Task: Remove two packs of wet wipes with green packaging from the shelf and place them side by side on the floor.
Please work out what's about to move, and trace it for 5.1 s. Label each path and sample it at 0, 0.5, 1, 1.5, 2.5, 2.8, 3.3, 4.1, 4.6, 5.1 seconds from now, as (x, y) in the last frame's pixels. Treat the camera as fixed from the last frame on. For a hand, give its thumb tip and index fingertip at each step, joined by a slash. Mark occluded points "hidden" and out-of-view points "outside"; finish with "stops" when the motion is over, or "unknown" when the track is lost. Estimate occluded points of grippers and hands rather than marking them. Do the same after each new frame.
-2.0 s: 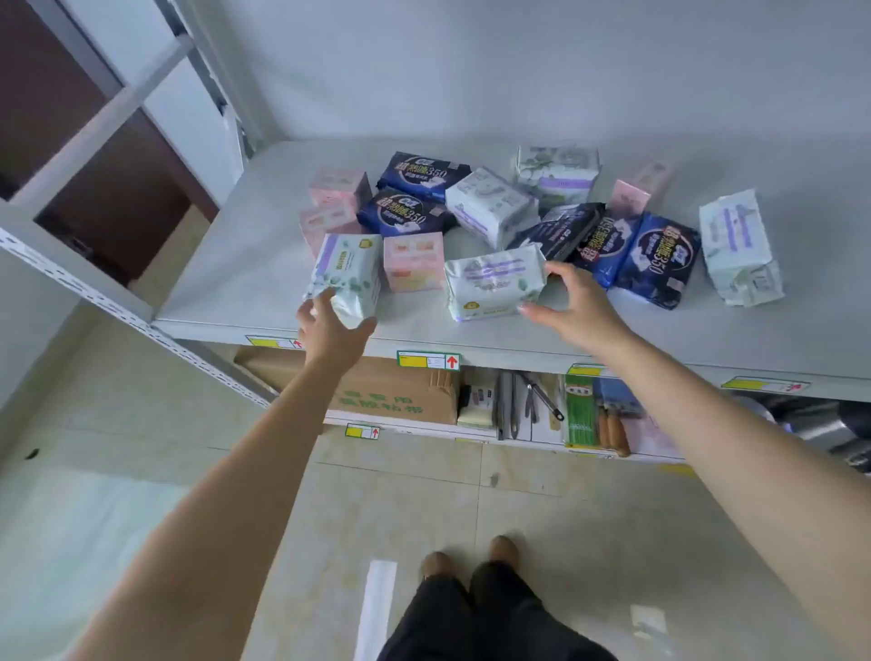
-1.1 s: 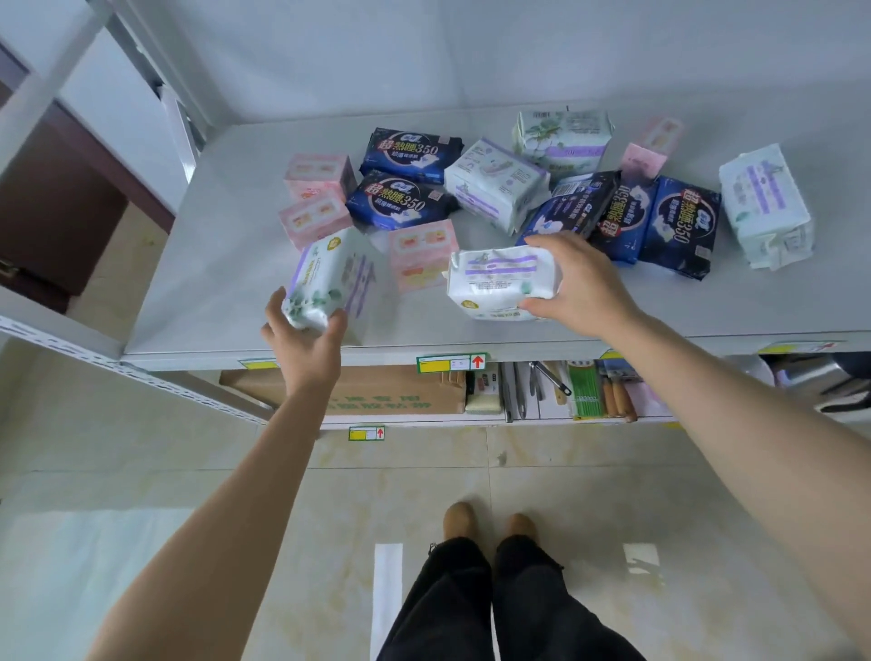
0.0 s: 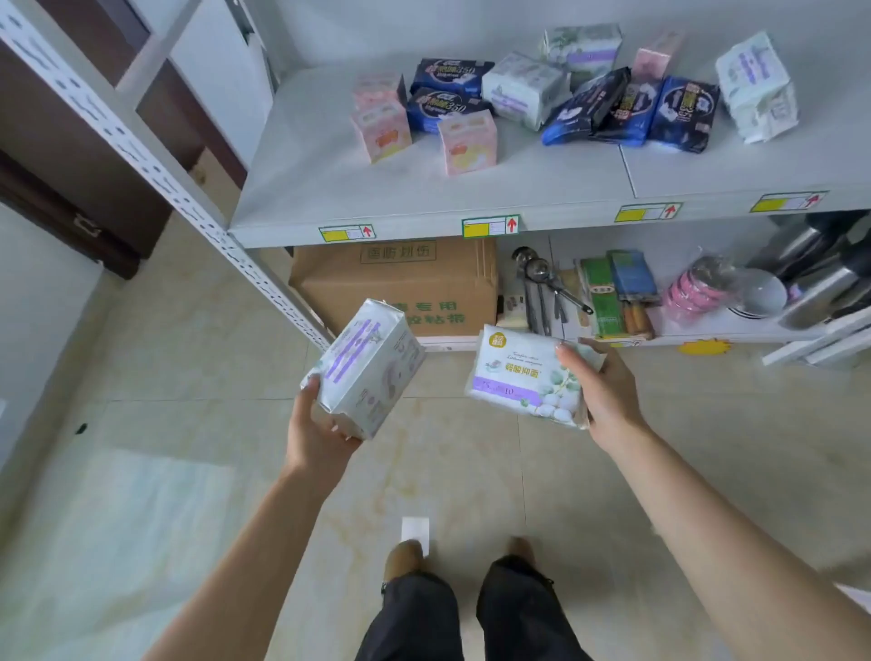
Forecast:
pale green wipes pack with purple stripe: (367, 368) (287, 425) (340, 438) (364, 432) (387, 461) (395, 469) (367, 450) (387, 458) stops
pale green wipes pack with purple stripe: (533, 375) (407, 440) (408, 460) (414, 434) (398, 423) (394, 430) stops
left hand: (320, 373)/(347, 368) (254, 430)/(271, 433) (328, 451)/(328, 451) (360, 449)/(349, 432) (382, 473)/(371, 451) (383, 489)/(386, 455) (377, 464)/(381, 451) (367, 454)/(378, 461) (373, 452)/(376, 453) (383, 455)/(373, 439)
right hand: (554, 348)/(569, 342) (423, 420)/(448, 417) (417, 451)/(425, 447) (420, 431)/(427, 421) (406, 425)/(412, 409) (402, 431)/(405, 413) (401, 435)/(404, 412) (409, 460)/(404, 458) (396, 457)/(405, 448) (401, 462)/(405, 449)

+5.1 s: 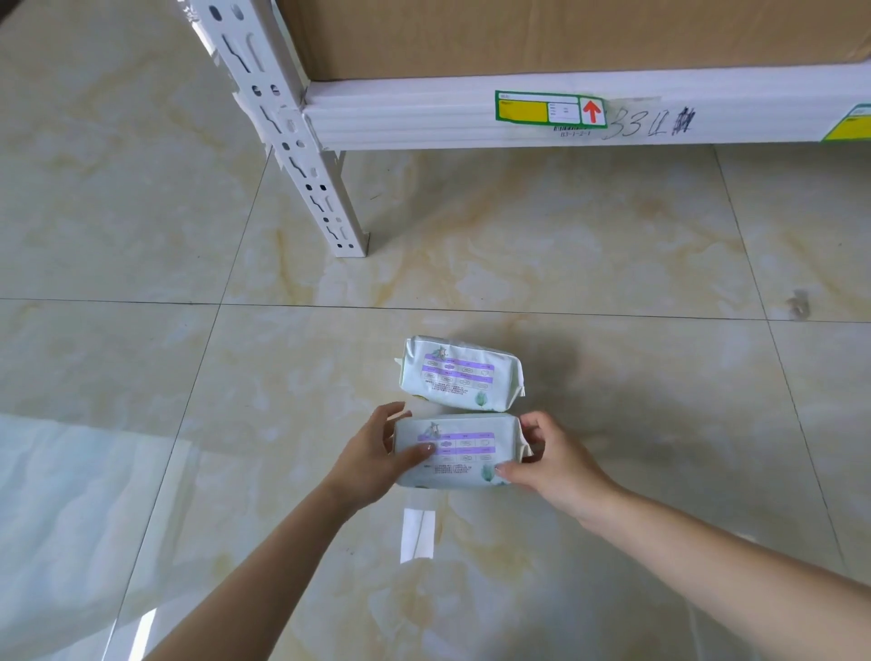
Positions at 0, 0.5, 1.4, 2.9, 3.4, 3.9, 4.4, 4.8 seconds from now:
left hand: (440, 449)/(405, 401) (434, 416)/(421, 365) unknown
right hand: (493, 472)/(507, 434) (490, 446)/(515, 376) unknown

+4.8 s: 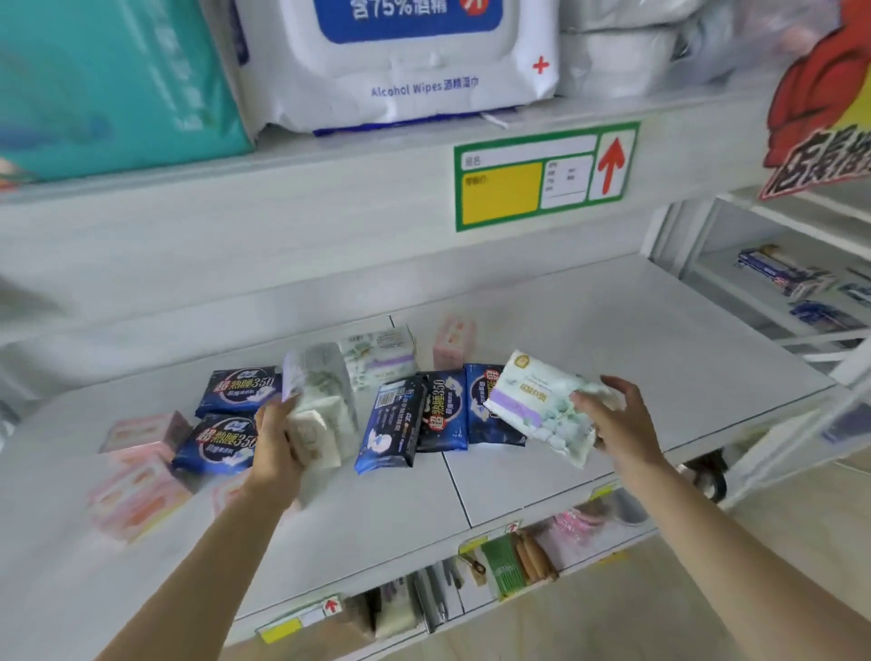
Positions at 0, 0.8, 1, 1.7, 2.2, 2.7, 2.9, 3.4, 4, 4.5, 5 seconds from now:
pale green wipes pack with purple stripe: (320, 403) hidden hidden hidden hidden outside outside outside outside outside outside
pale green wipes pack with purple stripe: (551, 406) outside outside hidden outside outside outside outside outside outside outside
left hand: (293, 392)/(315, 397) outside unknown
right hand: (572, 397)/(594, 380) outside outside unknown

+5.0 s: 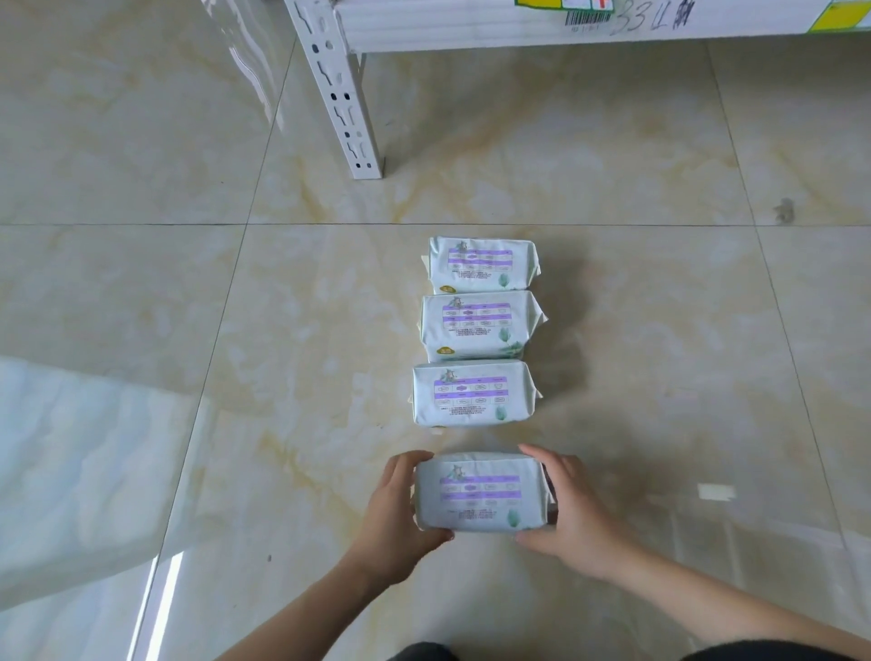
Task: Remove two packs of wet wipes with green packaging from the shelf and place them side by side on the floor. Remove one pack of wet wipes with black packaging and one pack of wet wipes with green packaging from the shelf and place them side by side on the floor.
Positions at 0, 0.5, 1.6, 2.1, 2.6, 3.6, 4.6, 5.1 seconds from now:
pale green wipes pack with purple stripe: (482, 492) (476, 460) (482, 480) stops
left hand: (454, 533)/(439, 457) (445, 473)/(419, 423) unknown
right hand: (512, 538)/(515, 447) (512, 466)/(516, 427) unknown

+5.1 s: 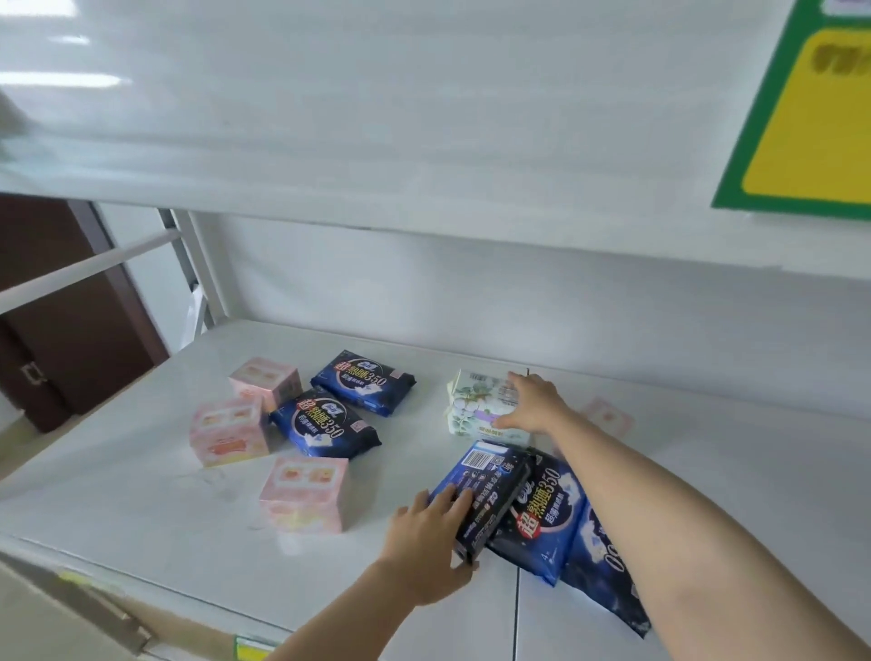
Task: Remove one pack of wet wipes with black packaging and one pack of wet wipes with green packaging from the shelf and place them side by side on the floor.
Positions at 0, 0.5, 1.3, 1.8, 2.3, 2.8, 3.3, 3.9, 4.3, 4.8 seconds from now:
pale green wipes pack with purple stripe: (489, 405) (487, 370) (530, 627) hidden hidden hidden hidden outside outside outside
black and blue wipes pack: (482, 493) (459, 450) (364, 546) outside outside outside outside outside outside outside
left hand: (480, 555)/(475, 480) (420, 486)/(428, 453) (279, 586)/(299, 539) outside unknown
right hand: (491, 425)/(510, 373) (493, 400)/(520, 374) outside/(529, 624) unknown

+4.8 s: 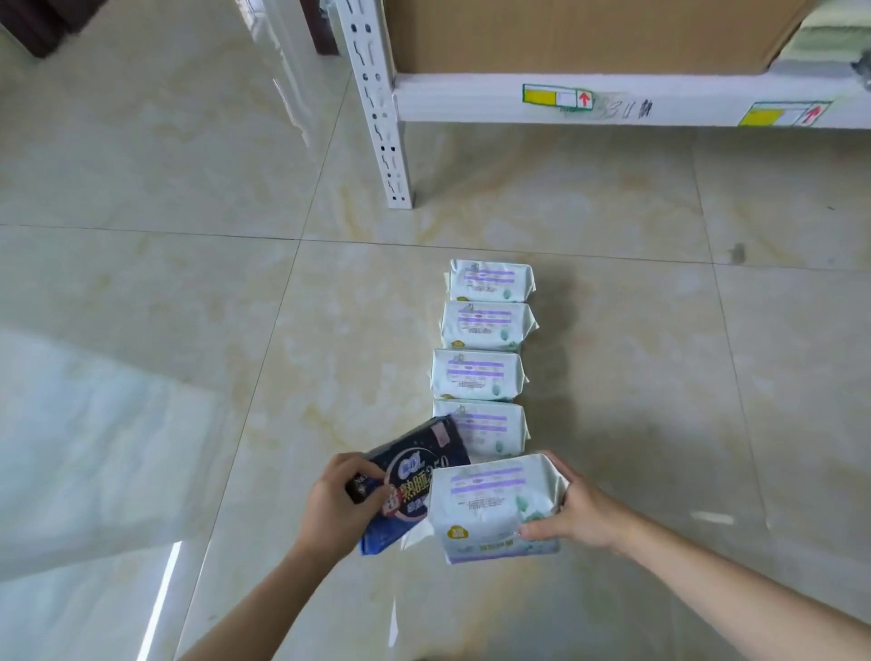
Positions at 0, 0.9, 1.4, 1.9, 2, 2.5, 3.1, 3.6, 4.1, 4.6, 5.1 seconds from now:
pale green wipes pack with purple stripe: (495, 508) (465, 490) (515, 519) stops
black and blue wipes pack: (407, 477) (438, 424) (542, 450) (622, 491) (630, 496) (600, 515) (598, 518) (596, 517) (620, 536) stops
left hand: (385, 493)/(390, 491) (406, 442)/(392, 401) (496, 432)/(494, 416) (568, 478)/(610, 457) (563, 481)/(609, 462) (550, 509)/(569, 507) (558, 507)/(580, 507) (562, 514)/(576, 481) (572, 463)/(566, 463) unknown
right hand: (519, 543)/(517, 475) (482, 524)/(499, 453) (630, 460)/(586, 405) (660, 473)/(660, 480) (662, 475)/(661, 482) (620, 502)/(622, 504) (609, 507)/(614, 504) (617, 492)/(623, 488) (672, 458)/(665, 460) unknown

